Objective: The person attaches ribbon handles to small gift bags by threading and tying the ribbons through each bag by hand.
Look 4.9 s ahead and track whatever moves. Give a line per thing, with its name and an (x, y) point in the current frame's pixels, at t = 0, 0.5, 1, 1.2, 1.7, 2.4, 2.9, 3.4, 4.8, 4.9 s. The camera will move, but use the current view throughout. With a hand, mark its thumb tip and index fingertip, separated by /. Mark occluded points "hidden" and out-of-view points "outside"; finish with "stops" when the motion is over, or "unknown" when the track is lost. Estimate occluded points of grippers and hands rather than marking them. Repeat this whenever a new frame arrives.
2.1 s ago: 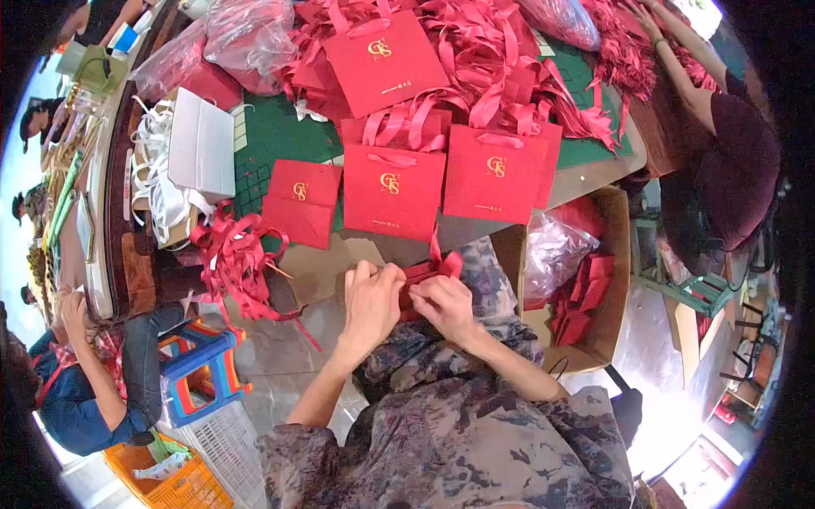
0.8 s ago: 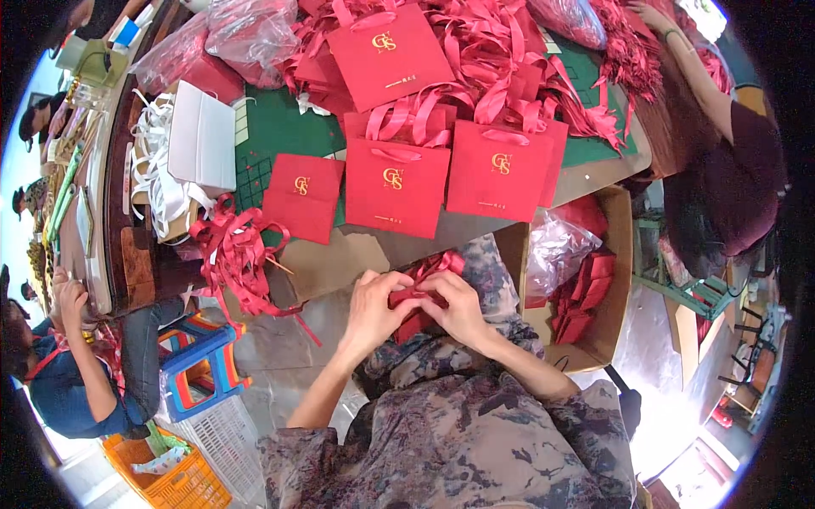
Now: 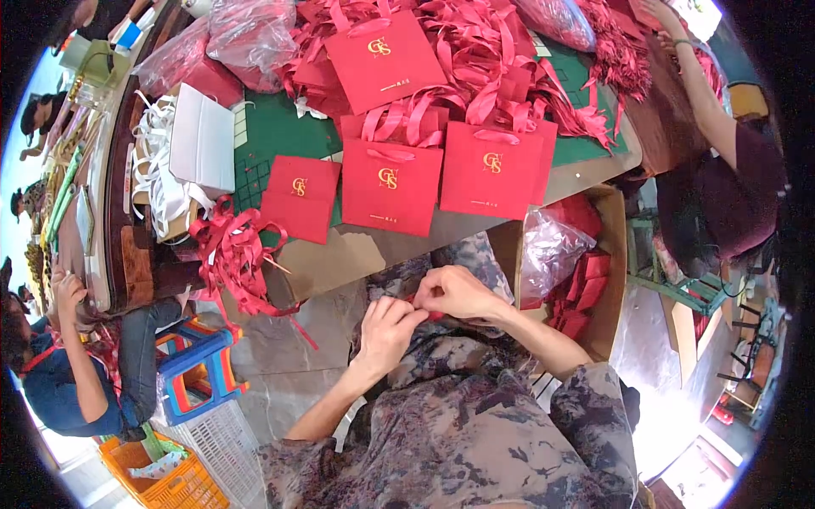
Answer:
small red gift bag with gold logo: (422, 307) (429, 307) (424, 308) (425, 309) (430, 305) (439, 322) (435, 299) (447, 321) (442, 302) (442, 303)
red ribbon handle: (419, 303) (436, 309) (427, 283) (421, 276) (427, 276) (456, 260) (437, 249) (426, 265) (422, 252) (421, 254)
left hand: (417, 324)/(425, 315) (420, 288)/(411, 286) (408, 281)/(404, 279) (413, 282)/(409, 274) (425, 282)/(420, 272) (427, 325)/(425, 310) (435, 328)/(427, 293) (432, 299)/(428, 289) (429, 279)/(450, 287) (425, 280)/(441, 287)
right hand: (421, 303)/(420, 300) (430, 270)/(426, 273) (435, 281)/(439, 276) (433, 283)/(436, 278) (431, 275)/(431, 267) (469, 231)/(472, 229) (431, 307)/(434, 290) (494, 246)/(495, 239) (448, 344)/(451, 336) (447, 348)/(450, 339)

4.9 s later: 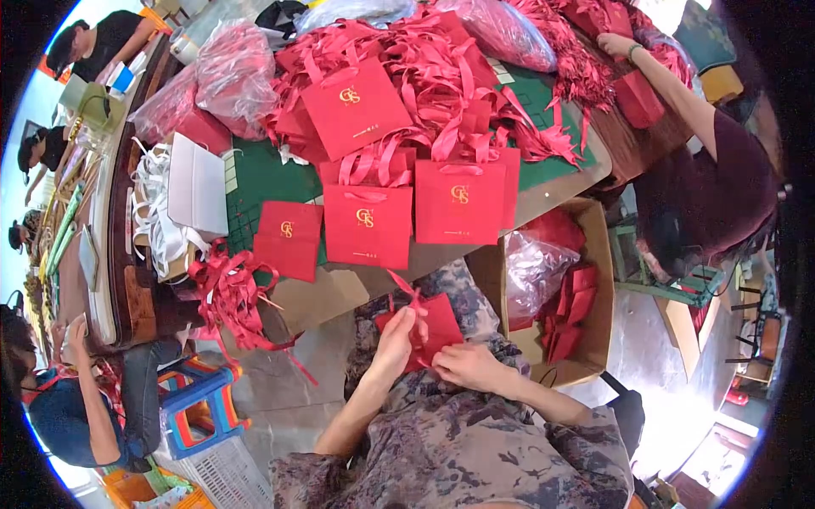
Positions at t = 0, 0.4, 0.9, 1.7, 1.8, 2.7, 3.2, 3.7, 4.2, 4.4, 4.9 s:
small red gift bag with gold logo: (428, 330) (417, 331) (420, 307) (380, 270) (381, 270) (396, 263) (403, 268) (408, 277) stops
red ribbon handle: (404, 285) (404, 284) (412, 278) (314, 226) (311, 226) (321, 212) (330, 216) (336, 217) (334, 217) (335, 220) (354, 208)
red ribbon handle: (422, 349) (434, 311) (470, 322) (372, 214) (382, 208) (396, 207) (406, 234) (404, 228) (400, 227) (413, 240) (422, 247)
left hand: (409, 309)/(425, 314) (427, 323)/(428, 318) (394, 313)/(390, 309) (357, 250)/(357, 238) (359, 246)/(359, 235) (386, 233)/(376, 221) (389, 239)/(385, 230) (396, 244)/(393, 236) (399, 251)/(390, 241) (404, 253)/(395, 244) (406, 251)/(402, 246)
right hand: (437, 371)/(439, 363) (437, 311)/(435, 307) (472, 263)/(468, 260) (397, 217)/(395, 209) (414, 216)/(413, 209) (403, 234)/(406, 231) (406, 237)/(413, 242) (411, 248)/(420, 244) (406, 243)/(412, 237) (411, 233)/(410, 227) (410, 232)/(411, 230)

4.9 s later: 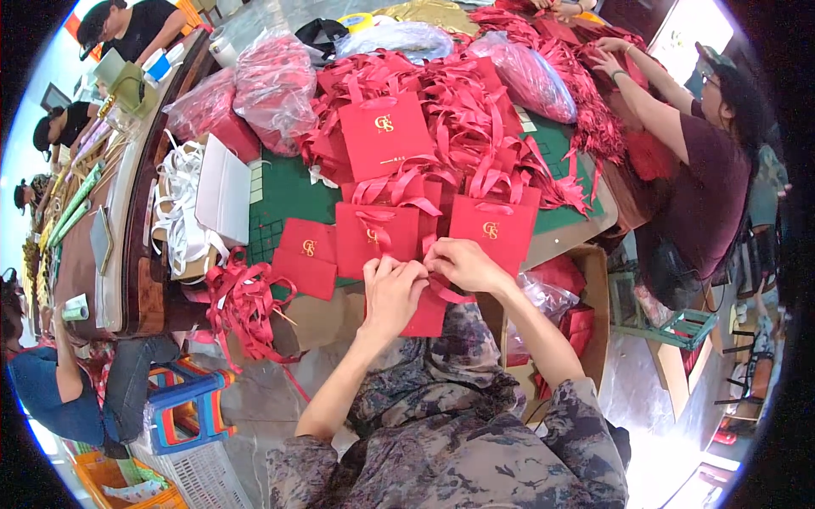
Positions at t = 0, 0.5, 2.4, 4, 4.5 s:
small red gift bag with gold logo: (424, 309) (413, 303) (417, 306) (428, 291) (431, 286)
red ribbon handle: (379, 237) (358, 233) (352, 251) (368, 252) (367, 246)
red ribbon handle: (439, 280) (424, 241) (421, 245) (426, 253) (428, 248)
left hand: (425, 282)/(422, 277) (410, 278)/(404, 268) (380, 286)/(381, 280) (390, 291)/(394, 282) (392, 289)/(396, 276)
right hand: (430, 265)/(430, 263) (447, 216)/(446, 212) (404, 294)/(408, 287) (406, 300)/(411, 296) (401, 288)/(408, 285)

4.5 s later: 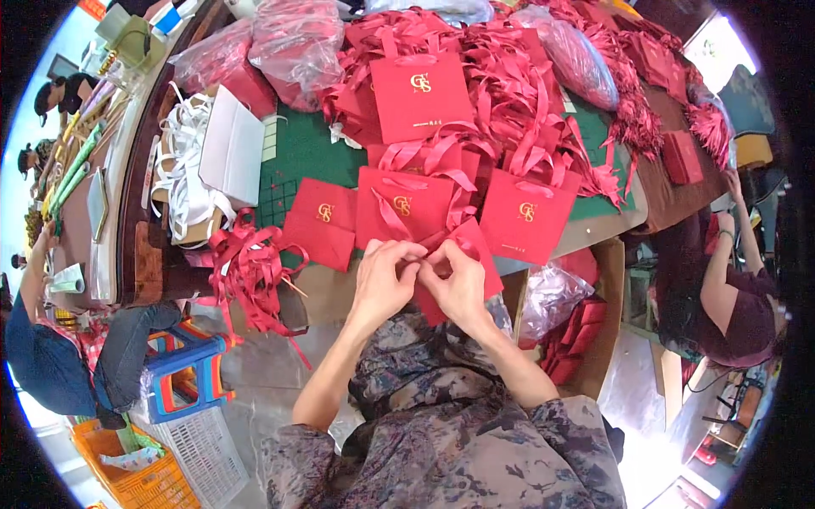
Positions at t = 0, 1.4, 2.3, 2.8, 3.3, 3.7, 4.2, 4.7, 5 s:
small red gift bag with gold logo: (456, 265) (455, 286) (447, 290) (456, 288) (452, 289) (455, 284) (456, 287) (449, 289) (452, 272)
red ribbon handle: (390, 215) (417, 221) (413, 216) (407, 219) (403, 211) (417, 203) (427, 197) (433, 198) (454, 202)
red ribbon handle: (456, 223) (446, 275) (454, 292) (466, 234) (463, 274) (464, 281) (462, 283) (462, 288) (468, 275)
left hand: (413, 264)/(419, 250) (424, 270)/(422, 270) (424, 264)/(424, 258) (435, 252)/(419, 241) (434, 232)/(421, 234) (439, 230)/(431, 229) (442, 229)/(437, 221) (443, 229)/(438, 224) (435, 242)/(421, 223)
right hand: (423, 264)/(431, 261) (434, 261)/(439, 249) (432, 252)/(431, 251) (468, 199)/(473, 197) (454, 220)/(470, 212) (461, 225)/(462, 218) (460, 235)/(458, 224) (453, 228)/(449, 220) (465, 207)/(458, 207)

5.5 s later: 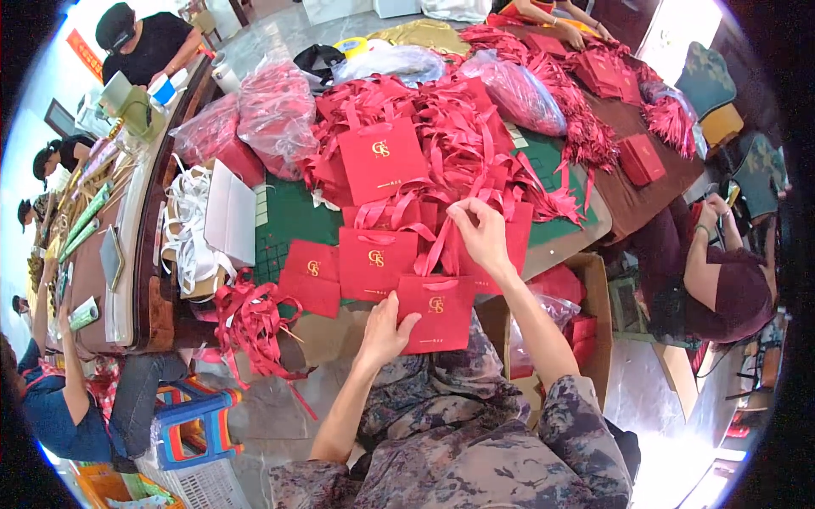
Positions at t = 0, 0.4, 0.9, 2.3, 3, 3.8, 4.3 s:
small red gift bag with gold logo: (434, 313) (401, 288) (377, 266) (374, 258) stops
small red gift bag with gold logo: (311, 276) (311, 276) (314, 276) (397, 324) (413, 343) (413, 331) (390, 295)
red ribbon handle: (438, 244) (394, 239) (372, 216) (372, 216) (372, 216) (372, 216) hidden
red ribbon handle: (441, 285) (398, 265) (373, 240) stops
red ribbon handle: hidden hidden hidden hidden (503, 296) (454, 307) (430, 291)
left hand: (412, 316)/(401, 294) (380, 293)/(363, 277) (313, 270)/(285, 256) (362, 315)/(353, 307) (386, 323)/(398, 303) (407, 318)/(398, 308) (383, 287)/(374, 278)
right hand: (452, 211)/(452, 211) (435, 292)/(441, 271) (399, 301)/(390, 283) (527, 238)/(533, 229) (490, 288)/(495, 285) (450, 313)/(453, 306) (408, 319)/(406, 310)

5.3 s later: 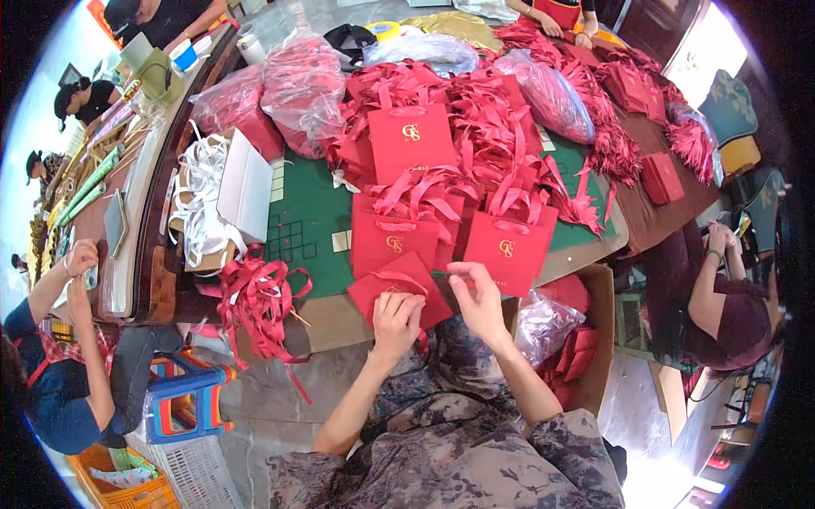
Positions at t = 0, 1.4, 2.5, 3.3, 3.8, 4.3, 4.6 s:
small red gift bag with gold logo: (400, 291) (417, 316) (421, 320) (442, 328) (441, 335) (441, 322) (428, 312)
red ribbon handle: (407, 282) (417, 275) (428, 283) (451, 315) (448, 326) (456, 274) (439, 260)
left hand: (419, 305)/(420, 300) (407, 285)/(401, 276) (413, 290)/(413, 285) (445, 313)/(441, 307) (444, 315)/(441, 311) (438, 311)/(435, 306) (422, 285)/(416, 278)
right hand: (453, 276)/(449, 268) (421, 289)/(428, 291) (427, 297)/(436, 301) (456, 291)/(452, 284) (451, 304)/(450, 299) (471, 249)/(468, 247) (483, 283)/(483, 276)

